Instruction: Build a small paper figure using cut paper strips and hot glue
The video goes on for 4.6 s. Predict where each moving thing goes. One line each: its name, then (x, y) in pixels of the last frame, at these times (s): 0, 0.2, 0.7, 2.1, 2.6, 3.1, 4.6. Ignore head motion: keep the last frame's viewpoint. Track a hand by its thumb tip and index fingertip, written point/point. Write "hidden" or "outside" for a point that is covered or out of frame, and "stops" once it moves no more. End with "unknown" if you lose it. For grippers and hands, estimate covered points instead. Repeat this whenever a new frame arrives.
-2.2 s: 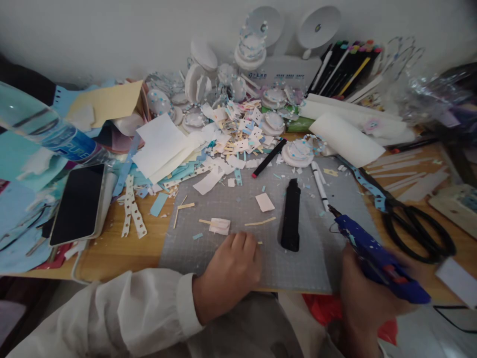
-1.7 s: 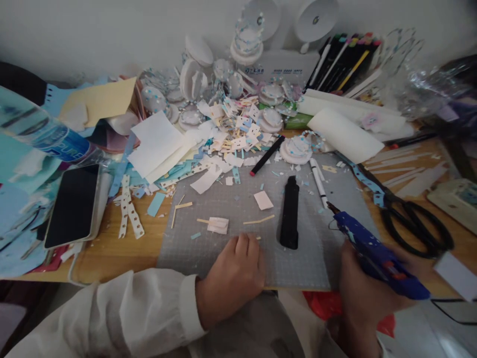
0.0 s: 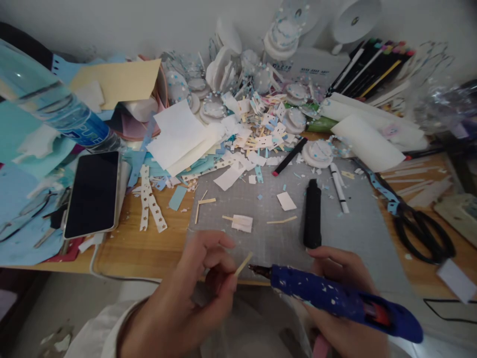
blue hot glue gun: (343, 301) (344, 301) (341, 299) (413, 263) (413, 245) (410, 238) (410, 238)
thin yellow paper strip: (243, 265) (246, 265) (247, 266) (245, 257) (234, 238) (250, 251) (249, 224)
left hand: (225, 276)/(234, 249) (227, 276)/(234, 257) (228, 278)/(236, 271) (230, 267)/(232, 265) (229, 250)/(221, 245) (251, 260)/(221, 262) (242, 254)/(253, 248)
right hand: (297, 278)/(311, 255) (299, 281)/(312, 258) (300, 281)/(316, 256) (361, 245)/(390, 236) (383, 247)/(404, 245) (324, 284)/(309, 275) (253, 223)/(270, 211)

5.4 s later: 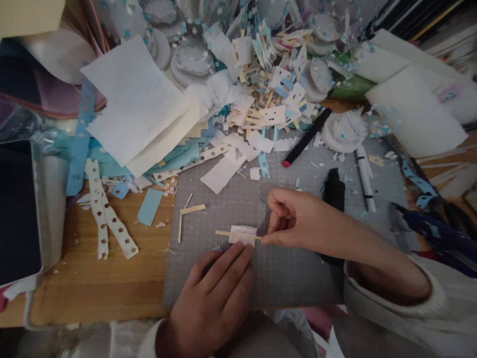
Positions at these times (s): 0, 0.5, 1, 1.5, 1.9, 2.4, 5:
blue hot glue gun: (446, 240) (446, 240) (446, 240) (446, 240) (446, 240) (446, 240) (439, 355)
thin yellow paper strip: (285, 233) (285, 233) (285, 233) (285, 233) (285, 233) (285, 233) (238, 309)
left hand: (245, 282)/(255, 271) (245, 281)/(255, 270) (246, 281)/(255, 271) (245, 280)/(256, 269) (244, 281)/(256, 270) (246, 283)/(258, 265) (228, 340)/(237, 337)
right hand: (262, 239)/(283, 218) (259, 242)/(268, 225) (260, 240)/(266, 228) (258, 238)/(265, 227) (258, 241)/(264, 225) (320, 231)/(313, 222) (358, 324)/(381, 345)

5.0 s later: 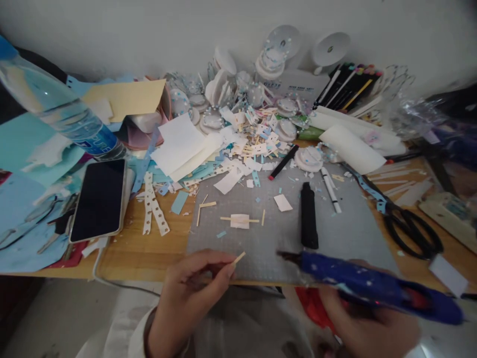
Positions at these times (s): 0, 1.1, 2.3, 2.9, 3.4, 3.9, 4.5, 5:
blue hot glue gun: (373, 287) (329, 293) (332, 282) (396, 240) (388, 238) stops
thin yellow paper strip: (238, 260) (244, 266) (246, 267) (240, 255) (235, 230) (235, 226) stops
left hand: (231, 268)/(236, 263) (238, 274)/(242, 272) (240, 275)/(244, 273) (234, 262)/(235, 260) (225, 243)/(234, 235) (230, 240)/(236, 231) (232, 235)/(240, 227) (236, 232)/(242, 232)
right hand: (322, 274)/(335, 285) (299, 278)/(315, 281) (308, 272)/(317, 278) (372, 246)/(385, 241) (335, 269)/(338, 277) (262, 232)/(242, 220) (259, 230)/(241, 218) (257, 231)/(240, 221)

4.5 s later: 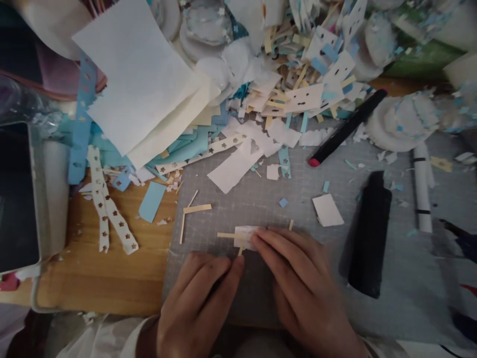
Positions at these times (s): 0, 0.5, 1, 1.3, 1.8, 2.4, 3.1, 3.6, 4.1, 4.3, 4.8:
thin yellow paper strip: (241, 251) (243, 251) (244, 253) (243, 261) stops
thin yellow paper strip: (291, 225) (291, 225) (291, 225) (286, 228) (270, 271) outside outside (238, 316) (248, 329) (249, 342) (254, 349)
left hand: (233, 281)/(248, 263) (241, 278)/(251, 266) (242, 280)/(251, 271) (229, 283)/(240, 288) (208, 324)/(231, 318) outside outside outside outside outside outside
right hand: (280, 262)/(251, 240) (277, 265)/(248, 247) (302, 276)/(270, 265) (296, 264)/(293, 239) (274, 324)/(276, 298) outside unknown

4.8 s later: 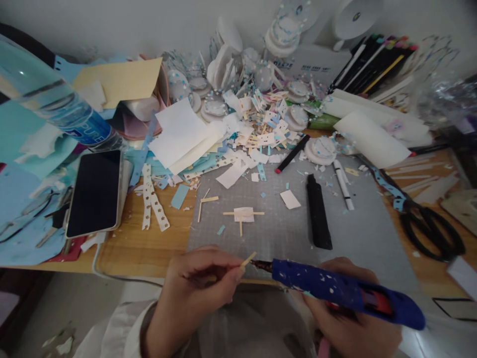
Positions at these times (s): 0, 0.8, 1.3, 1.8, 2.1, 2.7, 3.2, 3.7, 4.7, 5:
blue hot glue gun: (343, 291) (341, 284) (415, 242) (402, 241) stops
white paper figure body: (244, 214) (244, 214) (244, 214) (244, 214) (244, 214) (244, 214) (244, 217) (244, 206) (247, 206) (249, 206)
thin yellow paper strip: (259, 213) (259, 213) (259, 213) (259, 213) (259, 213) (259, 213) (258, 217) (258, 197) (261, 196) (263, 195)
thin yellow paper strip: (241, 229) (241, 229) (241, 229) (241, 229) (241, 229) (241, 229) (241, 237) (248, 225) (255, 224) (257, 225)
thin yellow paper strip: (248, 260) (251, 262) (246, 249) (250, 253) (260, 274) (267, 252) (306, 192) (280, 184) (261, 211) (266, 211)
left hand: (247, 269)/(248, 270) (247, 271)/(249, 273) (244, 255)/(246, 256) (247, 259)/(242, 245) (251, 278)/(243, 257) (256, 250)/(244, 245) (246, 221)/(247, 217) (251, 217)/(249, 197) (254, 223)/(252, 194) (255, 224)/(254, 193)
right hand: (306, 272)/(321, 278) (312, 267)/(323, 272) (377, 245)/(405, 265) (311, 292)/(302, 285) (255, 279)/(254, 283) (268, 255)/(266, 265) (300, 197)/(294, 209) (286, 190)/(286, 192) (264, 215)/(279, 210) (266, 208)/(270, 210)

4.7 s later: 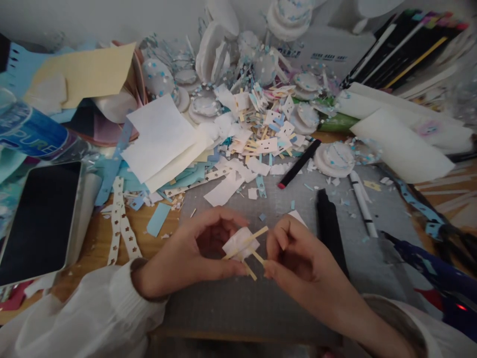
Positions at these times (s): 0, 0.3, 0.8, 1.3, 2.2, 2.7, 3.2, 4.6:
white paper figure body: (241, 245) (243, 246) (242, 249) (244, 255) (249, 266) (240, 258) (242, 291) (242, 291)
thin yellow paper strip: (259, 233) (262, 234) (262, 235) (264, 243) (260, 249) (265, 259) (268, 296) (268, 296)
thin yellow paper strip: (251, 272) (254, 276) (254, 274) (255, 284) (229, 290) (234, 278) (229, 318) (229, 318)
thin yellow paper strip: (259, 259) (265, 263) (258, 258) (257, 264) (263, 291) (249, 281) (249, 346) (249, 346)
small white folded paper rectangle: (297, 217) (297, 217) (297, 217) (297, 217) (297, 217) (297, 217) (294, 218) outside
left hand: (249, 275)/(248, 228) (250, 278)/(249, 230) (252, 282)/(250, 233) (251, 290)/(250, 240) (247, 271)/(248, 248) (243, 252)/(254, 242) (183, 268)/(208, 256) unknown
right hand: (263, 261)/(285, 256) (266, 253)/(272, 255) (255, 256)/(272, 277) (255, 261)/(271, 281) (257, 271)/(262, 280) (331, 213)/(330, 250) (305, 233)/(298, 232) outside

